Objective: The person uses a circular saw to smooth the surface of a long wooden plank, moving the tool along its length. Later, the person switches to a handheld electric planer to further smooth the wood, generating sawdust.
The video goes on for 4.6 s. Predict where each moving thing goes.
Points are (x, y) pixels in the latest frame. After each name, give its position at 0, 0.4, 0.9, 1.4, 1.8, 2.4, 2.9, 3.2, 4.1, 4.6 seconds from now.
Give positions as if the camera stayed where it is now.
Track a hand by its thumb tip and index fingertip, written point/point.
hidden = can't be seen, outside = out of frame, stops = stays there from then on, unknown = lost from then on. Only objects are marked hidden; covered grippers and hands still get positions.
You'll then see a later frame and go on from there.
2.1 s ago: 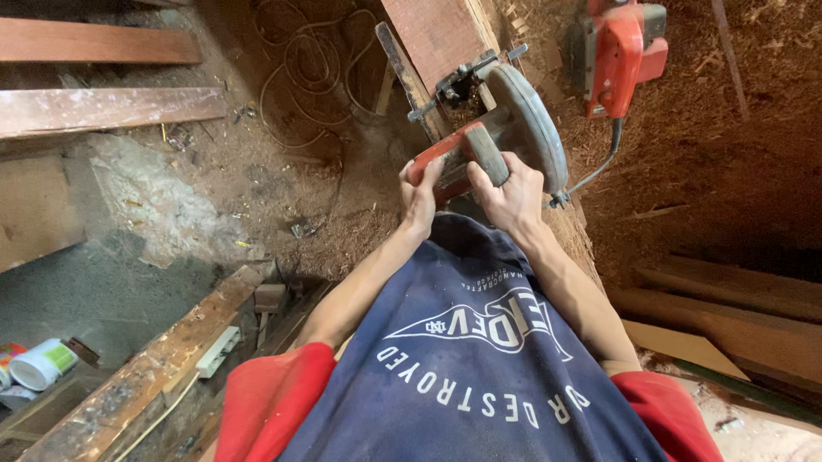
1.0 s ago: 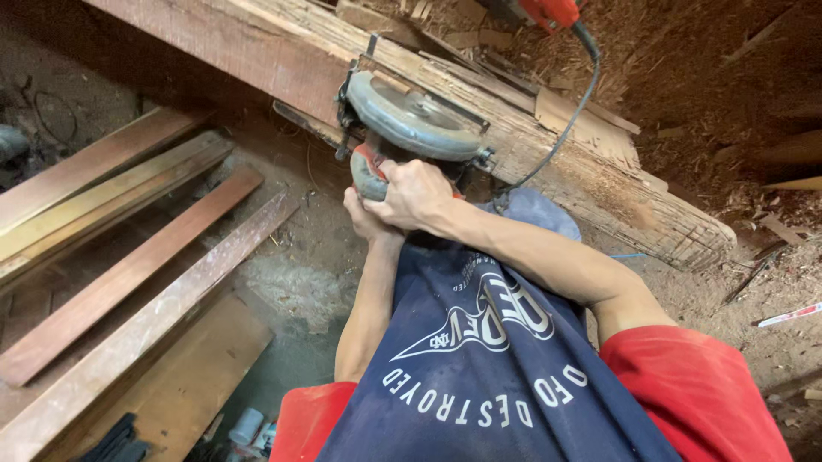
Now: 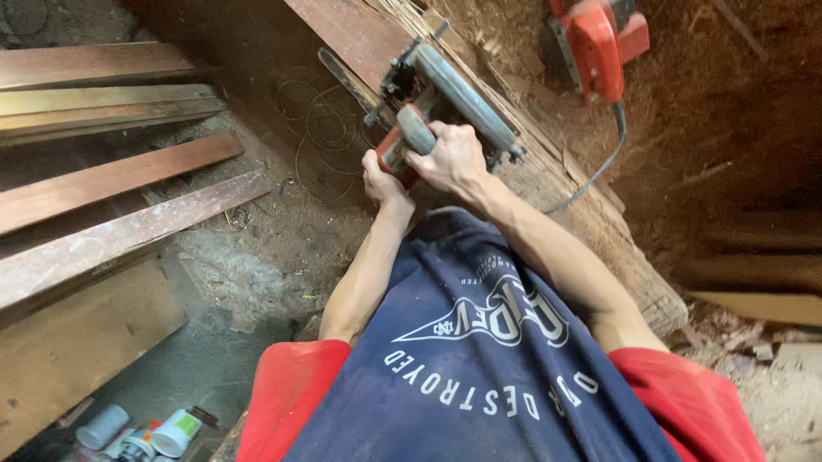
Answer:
red and grey circular saw: (437, 113) (428, 100) (422, 92) (398, 78) (389, 74) (376, 63) (362, 53) (351, 42) (341, 22) (329, 8)
left hand: (366, 150)/(384, 143) (358, 142)/(384, 124) (351, 136)/(377, 121) (340, 133)/(359, 125) (338, 122)/(351, 125) (328, 108)/(342, 115) (316, 101)/(330, 107) (306, 92)/(321, 100) (286, 75)/(306, 83) (274, 63)/(296, 71)
right hand: (406, 153)/(424, 135) (399, 142)/(414, 126) (391, 138)/(405, 119) (377, 128)/(392, 108) (362, 113)/(381, 101) (352, 101)/(372, 88) (341, 89)/(361, 77) (330, 80)/(346, 64) (319, 58)/(337, 43) (303, 44)/(318, 25)

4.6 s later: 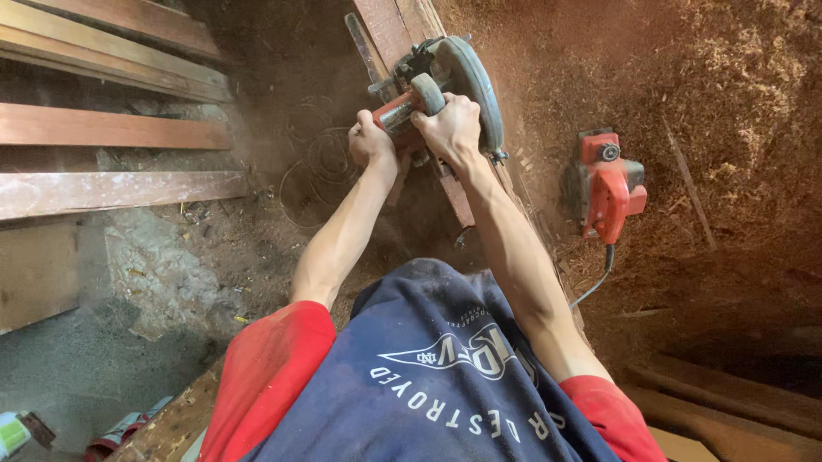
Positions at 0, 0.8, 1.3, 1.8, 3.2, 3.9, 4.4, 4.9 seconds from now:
red and grey circular saw: (439, 92) (437, 85) (434, 66) (417, 54) (394, 13) outside outside outside
left hand: (364, 110)/(374, 121) (354, 92)/(377, 95) (353, 80)/(374, 82) (342, 71)/(361, 90) (327, 32)/(339, 53) (314, 11)/(327, 32) outside/(318, 12) outside
right hand: (416, 115)/(431, 104) (414, 93)/(423, 85) (405, 81)/(413, 74) (391, 66)/(412, 65) (374, 28)/(389, 24) (362, 2)/outside outside outside

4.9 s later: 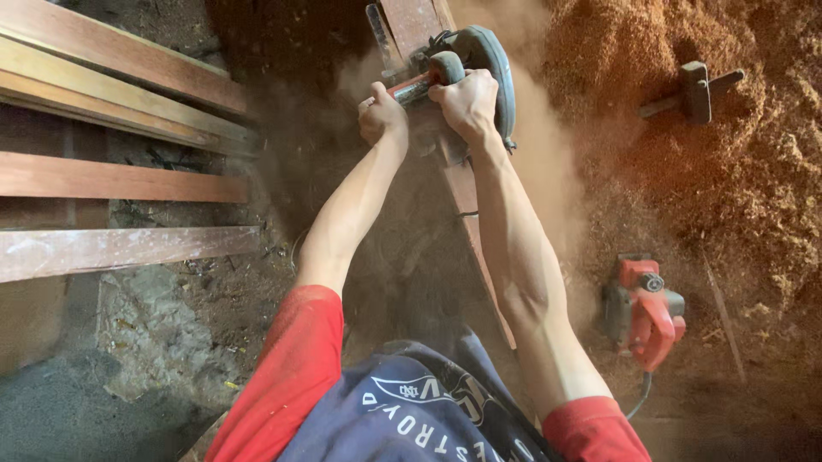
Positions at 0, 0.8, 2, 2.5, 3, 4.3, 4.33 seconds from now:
red and grey circular saw: (452, 74) (435, 34) outside outside outside outside outside
left hand: (374, 82)/(378, 102) (350, 27)/(372, 49) outside/(342, 7) outside outside outside outside
right hand: (435, 90)/(449, 89) (415, 32)/(428, 32) outside outside outside outside outside

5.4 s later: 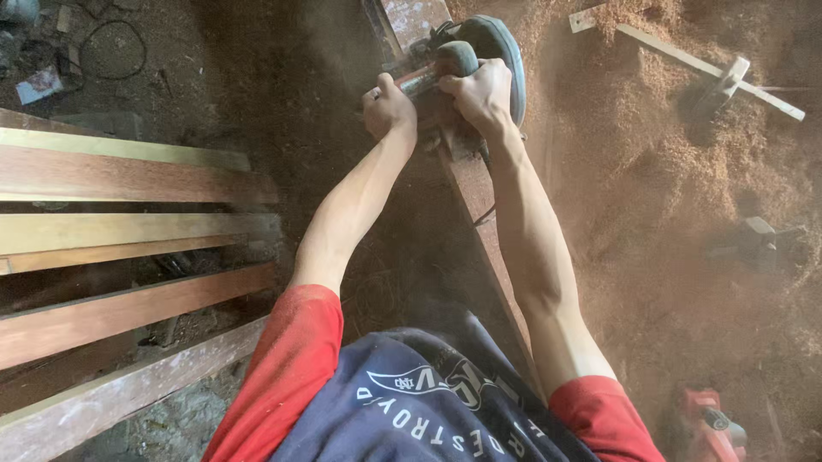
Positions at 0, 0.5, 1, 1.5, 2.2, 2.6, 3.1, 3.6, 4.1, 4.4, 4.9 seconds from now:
red and grey circular saw: (460, 69) (459, 60) (455, 49) (448, 43) (441, 26) (437, 16) (429, 4) outside outside outside outside
left hand: (382, 74)/(383, 93) (378, 65)/(378, 84) (375, 58)/(375, 77) (372, 48)/(373, 70) (364, 31)/(368, 55) (359, 21)/(363, 44) (353, 9)/(356, 34) outside/(356, 24) outside/(352, 19) outside/(351, 14) outside/(360, 15)
right hand: (446, 80)/(454, 82) (445, 71)/(451, 72) (441, 62)/(447, 65) (435, 52)/(443, 51) (426, 37)/(434, 38) (423, 23)/(433, 22) (417, 11)/(425, 14) outside/(423, 2) outside outside outside

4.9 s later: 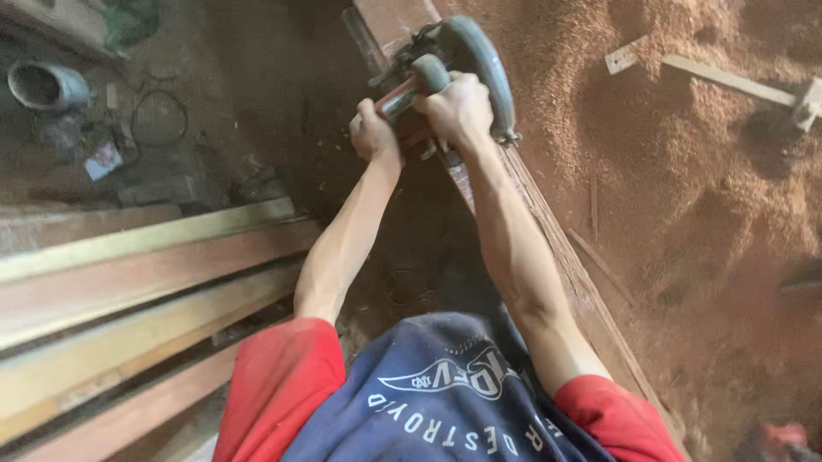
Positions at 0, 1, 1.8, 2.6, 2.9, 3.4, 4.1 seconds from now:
red and grey circular saw: (439, 77) (435, 76) (423, 55) (418, 39) (423, 53) (411, 52) (413, 35)
left hand: (364, 99)/(383, 106) (408, 132)/(405, 127) (415, 119)/(417, 124) (412, 105)/(413, 110) (388, 120)/(396, 116) (376, 131)/(383, 129) (376, 89)/(379, 86)
right hand: (418, 102)/(431, 89) (418, 80)/(426, 72) (399, 61)/(416, 56) (387, 35)/(404, 32) (388, 32)/(411, 30) (399, 34)/(415, 40) (384, 25)/(404, 21)

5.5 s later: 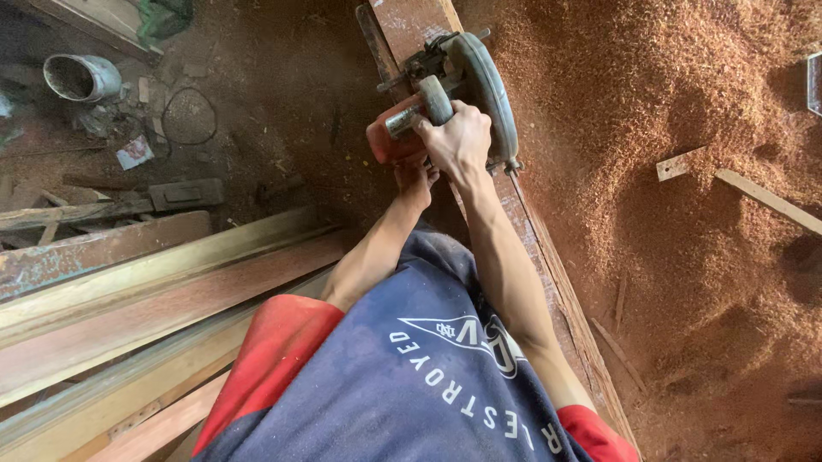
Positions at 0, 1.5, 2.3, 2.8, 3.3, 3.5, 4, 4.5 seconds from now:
red and grey circular saw: (447, 103) (438, 80) (427, 69) (419, 53) (417, 41) (417, 40) (417, 31) (410, 31)
left hand: (417, 145)/(421, 142) (403, 131)/(408, 131) (390, 119)/(395, 121) (396, 112)/(401, 116) (403, 100)/(408, 106) (405, 93)/(408, 102) (398, 94)/(401, 96) (386, 90)/(389, 92)
right hand: (419, 119)/(438, 116) (429, 99)/(431, 88) (417, 89)/(422, 83) (415, 69)/(417, 63) (394, 50)/(410, 48) (401, 54)/(409, 56) (400, 37)/(406, 36) (401, 35)/(404, 28)

